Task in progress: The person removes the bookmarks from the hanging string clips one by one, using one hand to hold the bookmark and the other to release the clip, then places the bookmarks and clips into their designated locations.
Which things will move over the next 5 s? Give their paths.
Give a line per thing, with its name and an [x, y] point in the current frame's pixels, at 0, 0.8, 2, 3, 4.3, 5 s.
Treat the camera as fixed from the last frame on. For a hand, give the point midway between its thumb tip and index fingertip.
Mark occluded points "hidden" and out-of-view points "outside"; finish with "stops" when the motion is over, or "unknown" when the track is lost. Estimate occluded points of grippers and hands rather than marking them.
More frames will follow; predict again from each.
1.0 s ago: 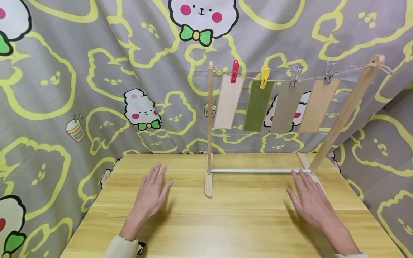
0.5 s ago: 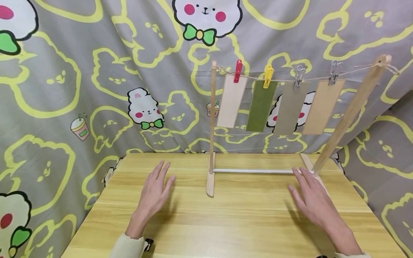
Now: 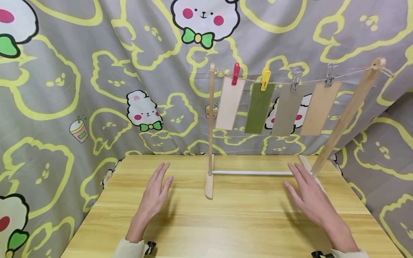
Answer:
left hand: [169, 171] [177, 163] [193, 153] [207, 142] [219, 124] [224, 121]
right hand: [289, 174] [286, 167] [284, 157] [274, 147] [269, 139] [266, 136]

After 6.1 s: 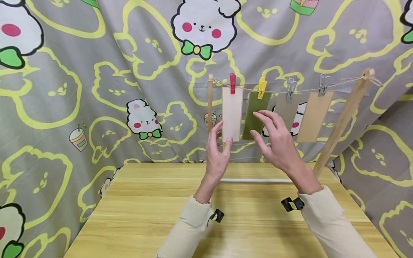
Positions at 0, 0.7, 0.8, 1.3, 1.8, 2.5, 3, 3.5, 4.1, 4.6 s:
left hand: [228, 129] [223, 129] [223, 129] [221, 130] stops
right hand: [254, 123] [252, 108] [251, 105] [245, 92] [239, 77] [233, 71] [231, 72] [230, 73] [232, 66] [234, 64]

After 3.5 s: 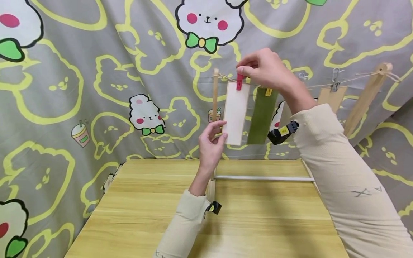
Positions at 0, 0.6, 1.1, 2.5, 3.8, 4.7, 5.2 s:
white bookmark: [236, 113] [235, 113] [234, 114] [231, 125] [218, 138] [205, 146] [199, 150]
red clothespin: [239, 80] [241, 74] [243, 72] [248, 82] [255, 112] [259, 134] [264, 149]
left hand: [227, 128] [227, 128] [225, 129] [221, 140] [210, 154] [198, 163] [193, 167]
right hand: [237, 67] [240, 60] [242, 57] [249, 71] [258, 105] [264, 131] [269, 146]

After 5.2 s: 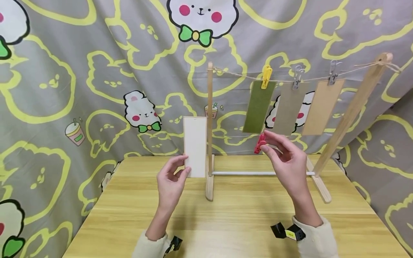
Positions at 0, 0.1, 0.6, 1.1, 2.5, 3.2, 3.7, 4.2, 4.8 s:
white bookmark: [195, 147] [195, 148] [190, 153] [188, 154] [187, 161] [187, 164] [189, 168] [190, 170] [192, 176]
red clothespin: [260, 144] [260, 146] [259, 153] [263, 154] [250, 162] [244, 166] [239, 171] [235, 175] [232, 179]
left hand: [188, 164] [188, 165] [183, 168] [181, 170] [180, 174] [181, 178] [183, 180] [185, 182] [186, 187]
right hand: [265, 142] [266, 144] [265, 152] [269, 152] [252, 158] [245, 163] [240, 168] [236, 172] [233, 176]

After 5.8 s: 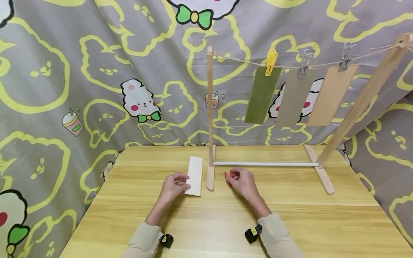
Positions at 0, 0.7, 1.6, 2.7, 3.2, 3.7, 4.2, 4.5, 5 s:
white bookmark: [194, 176] [193, 178] [192, 181] [185, 186] stops
left hand: [189, 184] [188, 187] [189, 175] [197, 164] [202, 163] [206, 163] [215, 164] [224, 163] [228, 155]
right hand: [229, 177] [227, 178] [232, 169] [241, 159] [244, 155] [251, 151] [258, 149] [262, 149] [262, 148]

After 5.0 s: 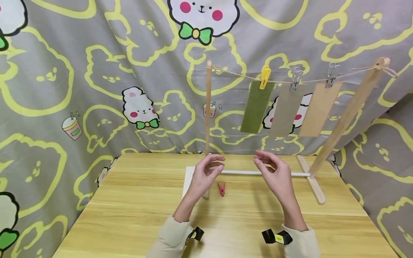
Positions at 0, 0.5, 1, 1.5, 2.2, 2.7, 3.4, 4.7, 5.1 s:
left hand: [223, 163] [227, 154] [229, 146] [232, 139] [238, 132] [244, 129] [245, 128] [243, 130] [242, 130]
right hand: [256, 157] [264, 153] [266, 147] [275, 139] [277, 122] [279, 110] [278, 89] [271, 62] [270, 61]

